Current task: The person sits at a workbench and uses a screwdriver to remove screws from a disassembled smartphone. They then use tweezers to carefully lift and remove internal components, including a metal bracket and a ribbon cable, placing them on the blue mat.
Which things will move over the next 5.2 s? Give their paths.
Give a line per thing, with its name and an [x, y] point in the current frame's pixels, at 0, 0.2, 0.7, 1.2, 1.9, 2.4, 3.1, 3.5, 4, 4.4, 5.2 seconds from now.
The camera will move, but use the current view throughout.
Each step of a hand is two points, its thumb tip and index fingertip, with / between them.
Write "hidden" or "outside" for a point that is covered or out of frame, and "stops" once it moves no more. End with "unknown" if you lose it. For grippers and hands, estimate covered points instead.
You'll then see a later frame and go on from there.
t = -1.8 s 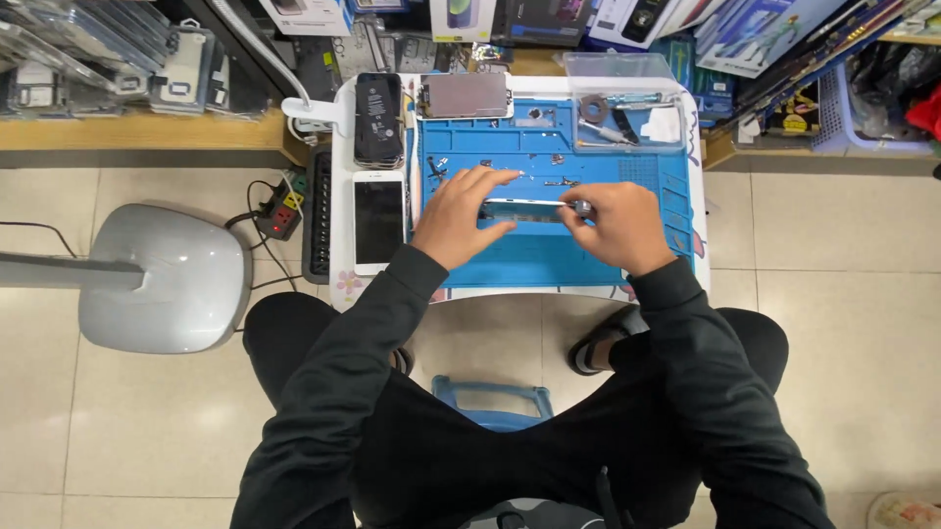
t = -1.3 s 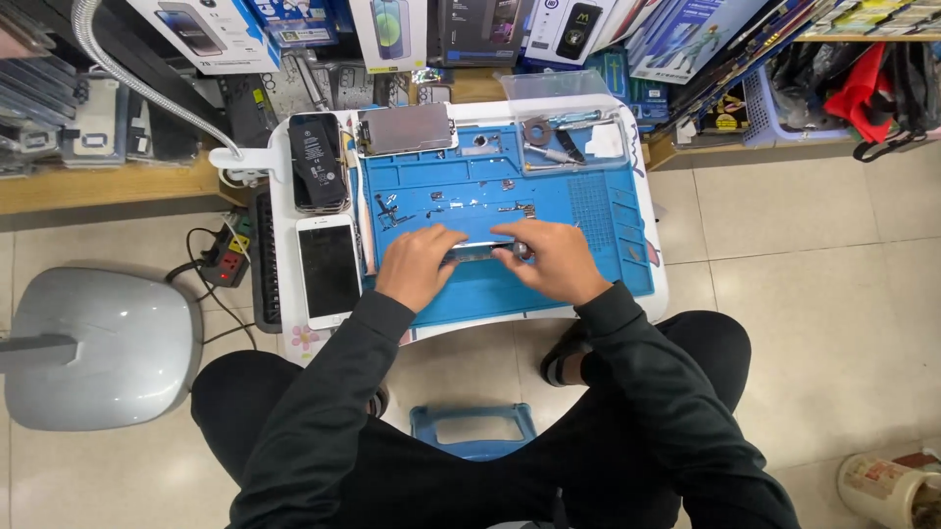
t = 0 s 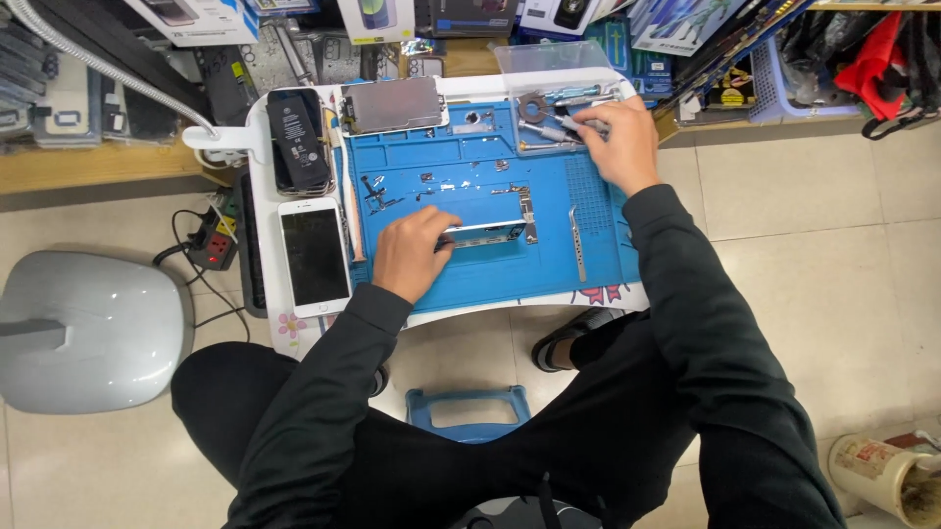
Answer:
curved metal tweezers: [578, 244] [578, 244] [580, 229] [621, 230] [598, 138] [511, 136] [501, 129] [501, 132] [499, 133] [503, 135] [538, 182]
left hand: [447, 243]/[456, 225] [445, 243]/[454, 225] [442, 235]/[448, 216] [439, 236]/[445, 222] [450, 238]/[449, 229] [450, 237]/[452, 229] [454, 237]/[454, 223] [460, 240]/[457, 224] [457, 216]/[460, 224] [461, 217]/[459, 223] [463, 221]/[467, 219]
right hand: [581, 128]/[576, 117] [585, 163]/[587, 160] [575, 238]/[588, 240] [598, 229]/[596, 222] [571, 141]/[570, 137] [496, 137]/[490, 131] [488, 137]/[483, 134] [487, 139]/[483, 135] [485, 139]/[481, 135] [484, 139]/[480, 135] [514, 184]/[508, 186]

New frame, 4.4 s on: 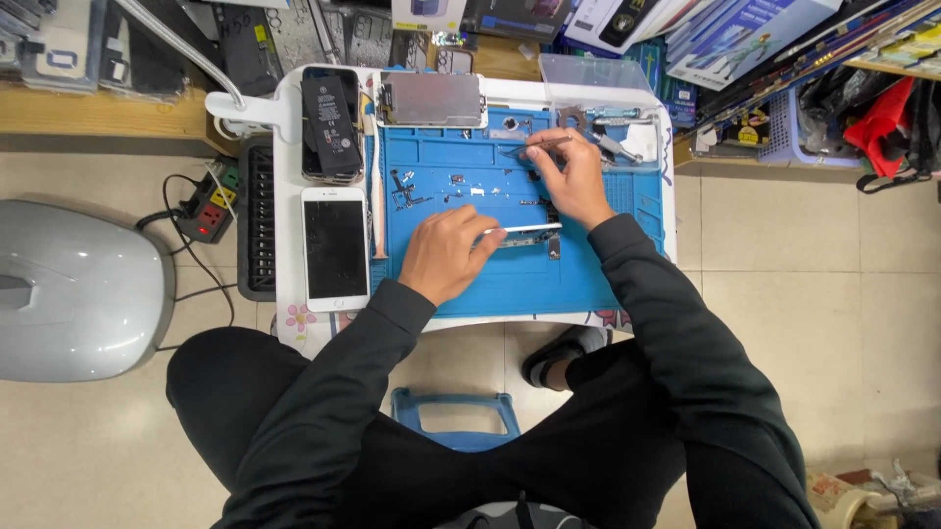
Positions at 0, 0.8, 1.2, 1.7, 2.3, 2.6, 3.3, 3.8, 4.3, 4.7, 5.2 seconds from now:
curved metal tweezers: [541, 144] [582, 203] [577, 223] [569, 221] [607, 214] [595, 230] [570, 265] [568, 268] [561, 269] [572, 258] [541, 266]
left hand: [503, 227]/[494, 231] [503, 231]/[508, 229] [508, 238]/[511, 229] [507, 232]/[515, 235] [505, 231]/[513, 232] [504, 232]/[514, 231] [504, 232]/[514, 231] [503, 233]/[512, 230] [503, 233]/[511, 229] [502, 230]/[509, 226] [500, 213]/[491, 247]
right hand: [529, 148]/[525, 143] [565, 200]/[557, 202] [565, 222]/[555, 226] [556, 222]/[546, 230] [598, 216]/[589, 217] [561, 232]/[574, 226] [535, 246]/[534, 252] [534, 248]/[530, 254] [533, 251]/[525, 254] [539, 242]/[532, 245] [520, 263]/[516, 262]

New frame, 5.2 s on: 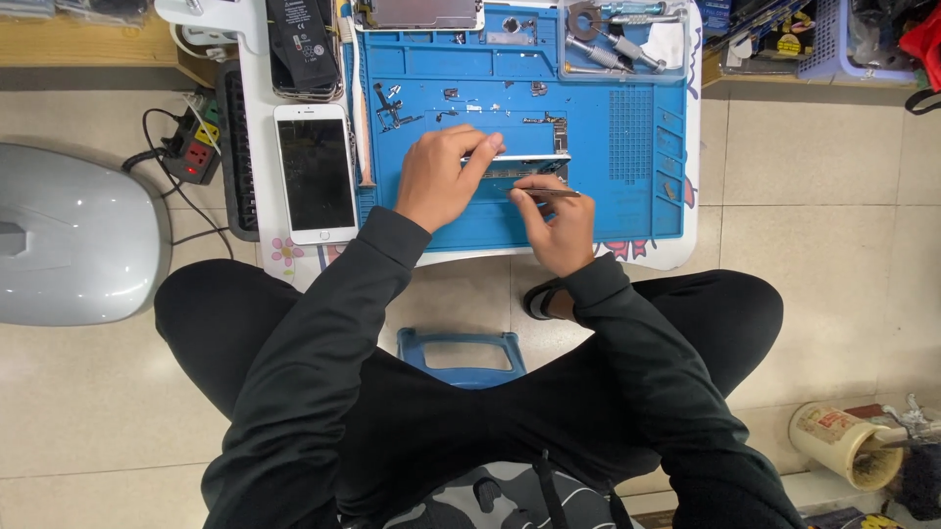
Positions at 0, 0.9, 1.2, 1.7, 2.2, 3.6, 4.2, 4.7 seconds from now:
curved metal tweezers: [544, 191] [523, 182] [522, 183] [521, 186] [522, 185] [645, 185] [639, 175] [639, 175]
left hand: [497, 126]/[487, 168] [495, 132]/[499, 154] [495, 132]/[499, 154] [495, 131]/[499, 156] [495, 131]/[498, 156] [471, 167]/[483, 159] [477, 181]/[485, 153] [475, 174]/[485, 149]
right hand: [521, 188]/[516, 188] [501, 182]/[499, 178] [500, 183]/[500, 177] [501, 185]/[499, 180] [503, 186]/[499, 182] [637, 198]/[648, 176] [646, 60]/[650, 54] [658, 50]/[655, 59]

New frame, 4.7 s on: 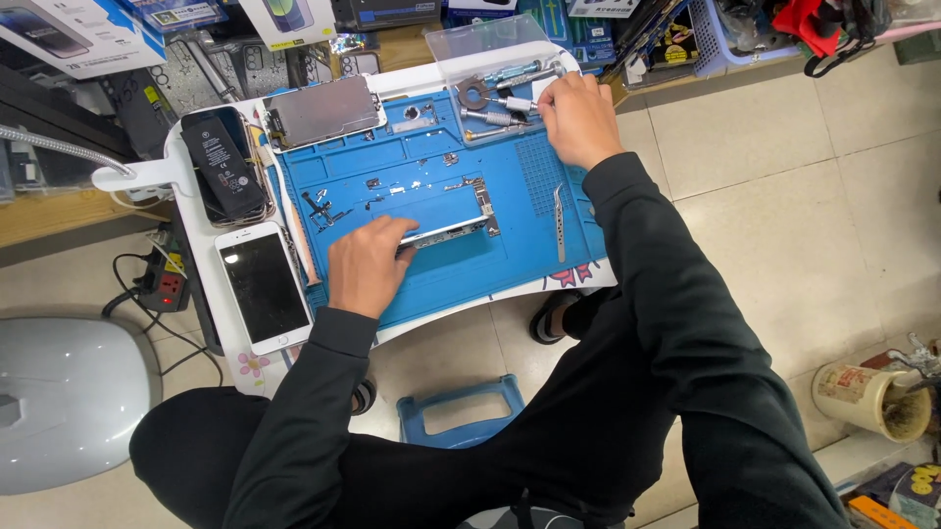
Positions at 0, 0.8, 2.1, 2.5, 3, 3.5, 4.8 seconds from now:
disassembled smartphone housing: [444, 232] [440, 226] [412, 227] stops
silver precision screwdriver: [522, 104] [539, 133] [419, 208] [418, 213] [420, 212] stops
right hand: [543, 102]/[544, 109] [526, 136]/[533, 134] [411, 209]/[419, 214] stops

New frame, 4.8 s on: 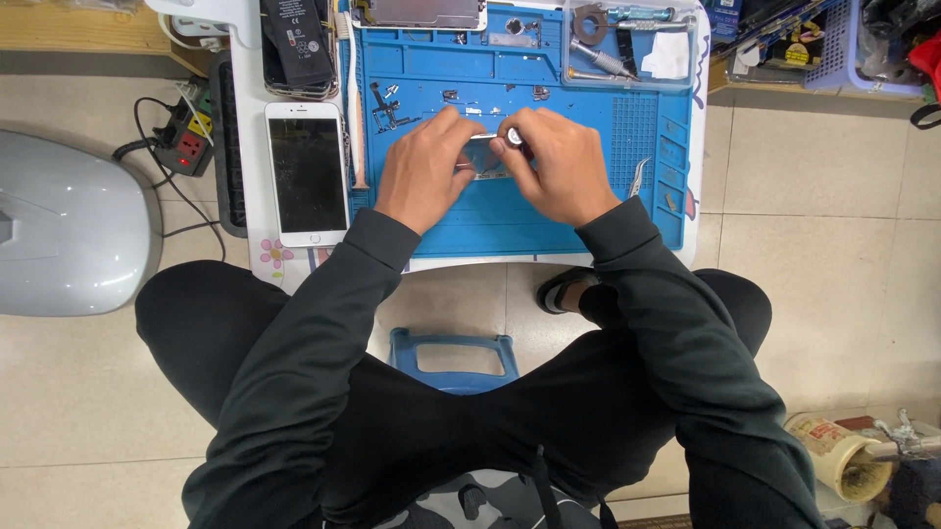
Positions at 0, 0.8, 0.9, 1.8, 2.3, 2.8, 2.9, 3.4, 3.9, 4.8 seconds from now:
silver precision screwdriver: [513, 137] [510, 138] [510, 138] [512, 138] [510, 139] [510, 139] [509, 139] [508, 141] [509, 139] [492, 135]
left hand: [466, 174]/[480, 135] [468, 176]/[482, 134] [468, 176]/[482, 134] [466, 165]/[481, 137] [466, 166]/[481, 138] [467, 165]/[482, 137] [468, 166]/[482, 138] [467, 166]/[480, 141] [469, 168]/[481, 139] [453, 162]/[463, 153]
right hand: [499, 139]/[505, 144] [499, 141]/[503, 144] [499, 141]/[504, 143] [496, 140]/[506, 147] [496, 142]/[504, 147] [496, 142]/[506, 148] [495, 142]/[505, 148] [494, 142]/[504, 148] [493, 142]/[503, 148] [477, 137]/[488, 145]

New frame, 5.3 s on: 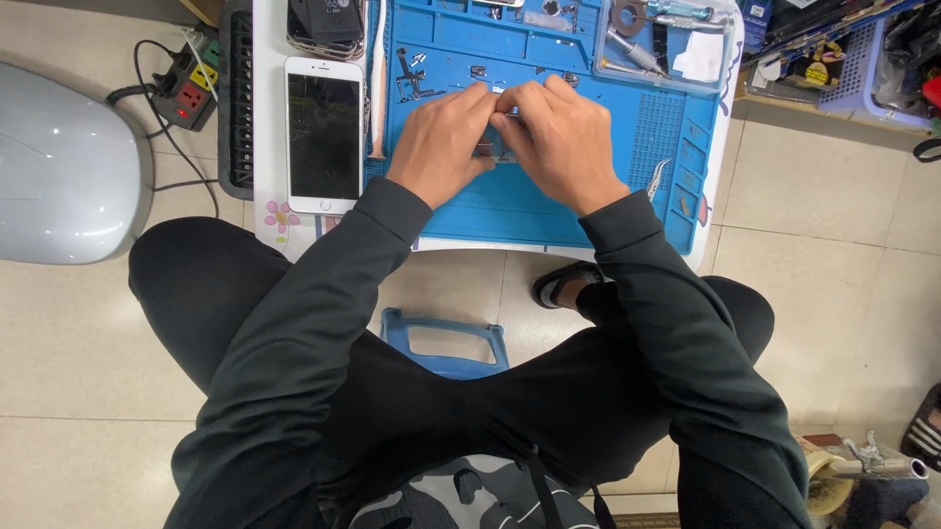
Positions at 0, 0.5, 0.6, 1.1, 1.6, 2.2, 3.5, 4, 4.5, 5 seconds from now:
disassembled smartphone housing: [496, 141] [496, 139] [498, 139] [498, 140] [498, 141] [497, 141] [533, 137] [536, 140] stops
silver precision screwdriver: [515, 112] hidden hidden hidden hidden hidden [654, 88] [708, 32] [679, 38] [910, 45]
left hand: [487, 156]/[491, 122] [483, 161]/[482, 122] [483, 161]/[482, 125] [480, 155]/[483, 127] [485, 157]/[487, 128] [491, 158]/[490, 127] [496, 144]/[492, 141] [505, 152]/[491, 140] [501, 151]/[485, 144] [489, 158]/[483, 150]
right hand: [504, 109]/[511, 116] [515, 109]/[507, 96] [520, 108]/[508, 99] [501, 112]/[508, 104] [515, 110]/[506, 98] [501, 113]/[508, 108] [671, 61]/[651, 48] [727, 33]/[723, 20] [688, 53]/[682, 39] [847, 407]/[743, 389]

